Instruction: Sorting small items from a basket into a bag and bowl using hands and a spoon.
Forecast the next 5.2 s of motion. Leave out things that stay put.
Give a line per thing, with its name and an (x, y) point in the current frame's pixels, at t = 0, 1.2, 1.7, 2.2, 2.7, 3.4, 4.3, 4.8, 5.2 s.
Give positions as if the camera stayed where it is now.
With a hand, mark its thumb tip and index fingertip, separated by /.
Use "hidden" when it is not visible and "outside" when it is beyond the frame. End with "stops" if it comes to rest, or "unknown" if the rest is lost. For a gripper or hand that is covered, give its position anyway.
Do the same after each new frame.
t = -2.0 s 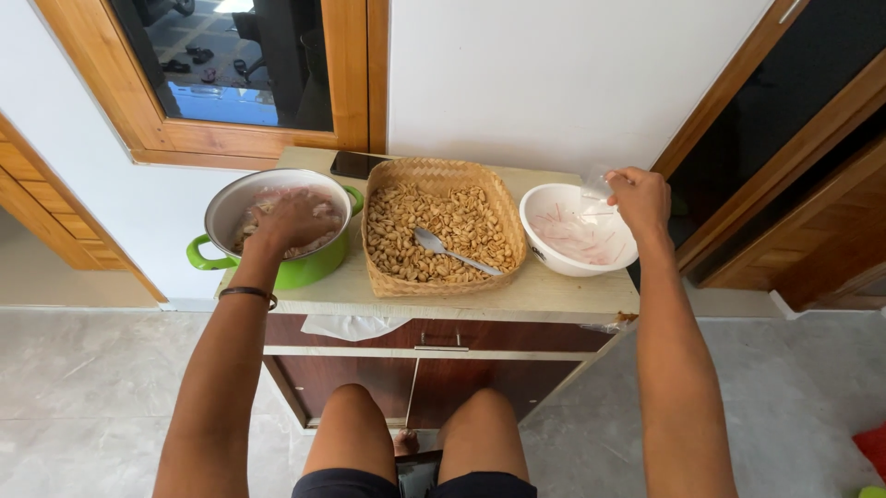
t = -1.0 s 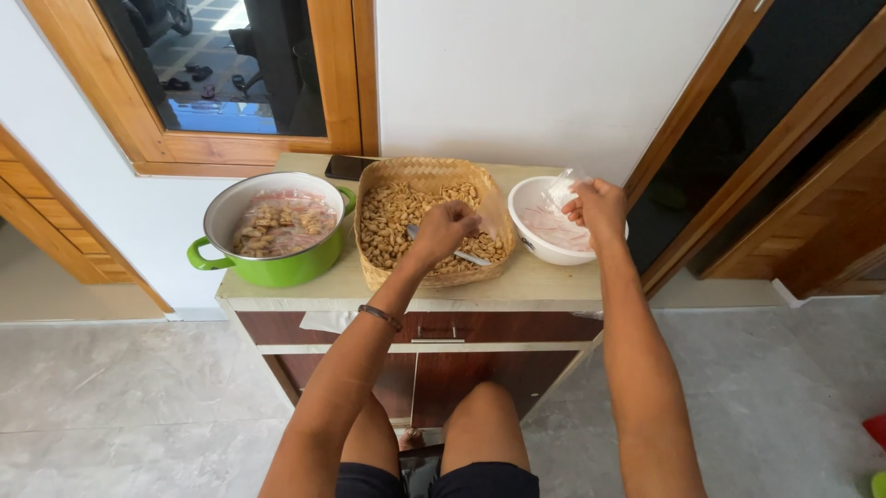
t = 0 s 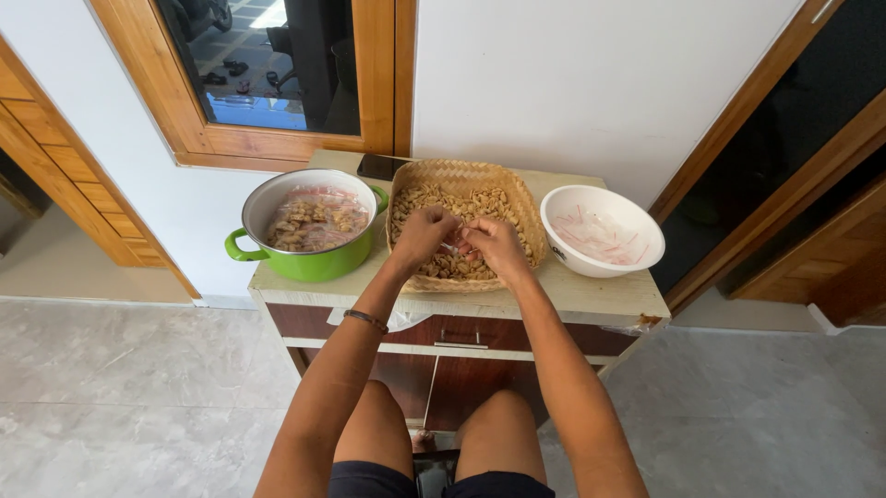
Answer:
left hand: (459, 221)/(458, 232) (477, 233)/(470, 232) (468, 236)/(469, 234) (469, 235)/(477, 230) (470, 239)/(474, 236) (466, 229)/(471, 217) stops
right hand: (463, 230)/(458, 231) (474, 234)/(477, 216) (481, 234)/(484, 211) (483, 242)/(483, 219) (477, 234)/(474, 233) stops

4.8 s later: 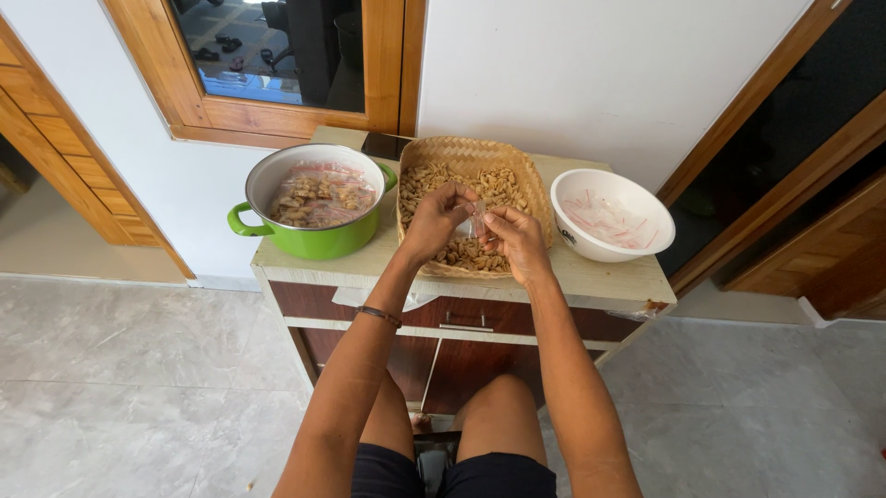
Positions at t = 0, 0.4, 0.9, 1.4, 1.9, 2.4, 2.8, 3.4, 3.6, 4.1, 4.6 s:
left hand: (474, 210)/(479, 199) (472, 210)/(479, 199) (472, 211)/(479, 200) (472, 212)/(479, 202) (471, 211)/(480, 201) (471, 211)/(480, 202) (471, 211)/(479, 201) (472, 211)/(479, 201) (473, 213)/(481, 203) (485, 222)/(484, 211) (477, 214)/(472, 220)

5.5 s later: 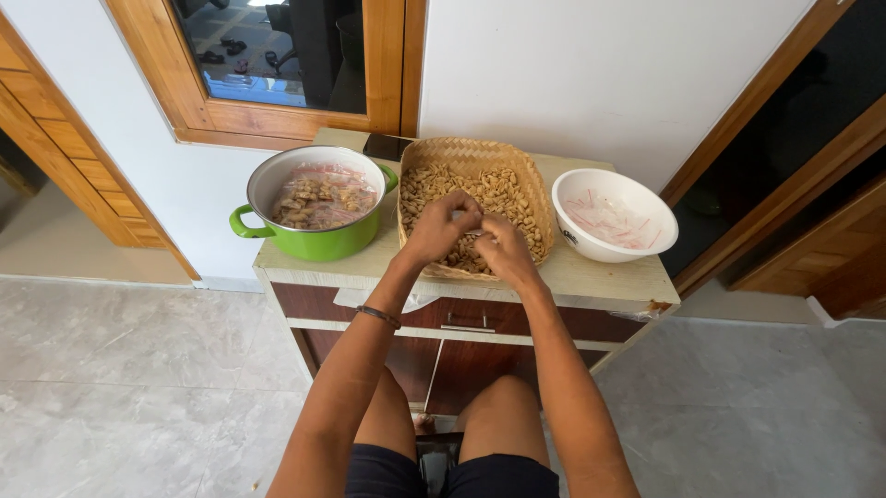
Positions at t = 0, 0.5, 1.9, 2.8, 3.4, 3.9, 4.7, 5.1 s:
metal spoon: (472, 235) hidden hidden hidden (499, 233) (507, 226) (496, 204) (531, 170)
small clear plastic bag: (473, 224) (488, 221) (484, 218) (464, 192) stops
left hand: (480, 212)/(478, 219) (483, 209)/(486, 208) (489, 224)/(486, 201) (476, 197)/(456, 172) (476, 194)/(457, 171) (474, 197)/(454, 173) (474, 199)/(453, 173) (478, 203)/(457, 173)
right hand: (476, 236)/(469, 239) (488, 211)/(479, 214) (507, 204)/(494, 217) (517, 219)/(520, 218) (512, 235)/(502, 230) (526, 199)/(514, 210) (530, 190)/(513, 195) (597, 146)/(575, 156)

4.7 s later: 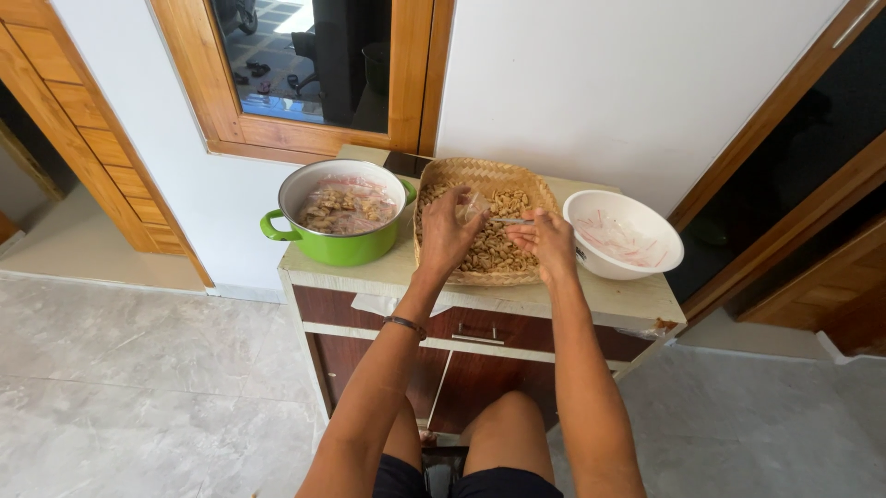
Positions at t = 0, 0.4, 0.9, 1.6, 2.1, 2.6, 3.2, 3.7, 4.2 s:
metal spoon: (509, 220) (544, 189) (541, 188) (529, 185) (519, 236) (524, 227) (521, 196) (520, 245) (495, 240)
small clear plastic bag: (472, 208) (476, 205) (482, 216) (484, 219) (478, 220) (477, 221) (479, 219) (479, 220) (478, 228)
left hand: (488, 215)/(469, 190) (492, 219)/(473, 190) (498, 227)/(487, 197) (498, 232)/(490, 202) (488, 228)/(477, 202) stops
right hand: (541, 208)/(525, 214) (606, 169)/(585, 178) (586, 139)/(569, 158) (563, 125)/(553, 148) (549, 196)/(539, 213) (578, 202)/(562, 212) (571, 176)/(554, 190) (567, 224)/(564, 223) (471, 246)/(492, 222)

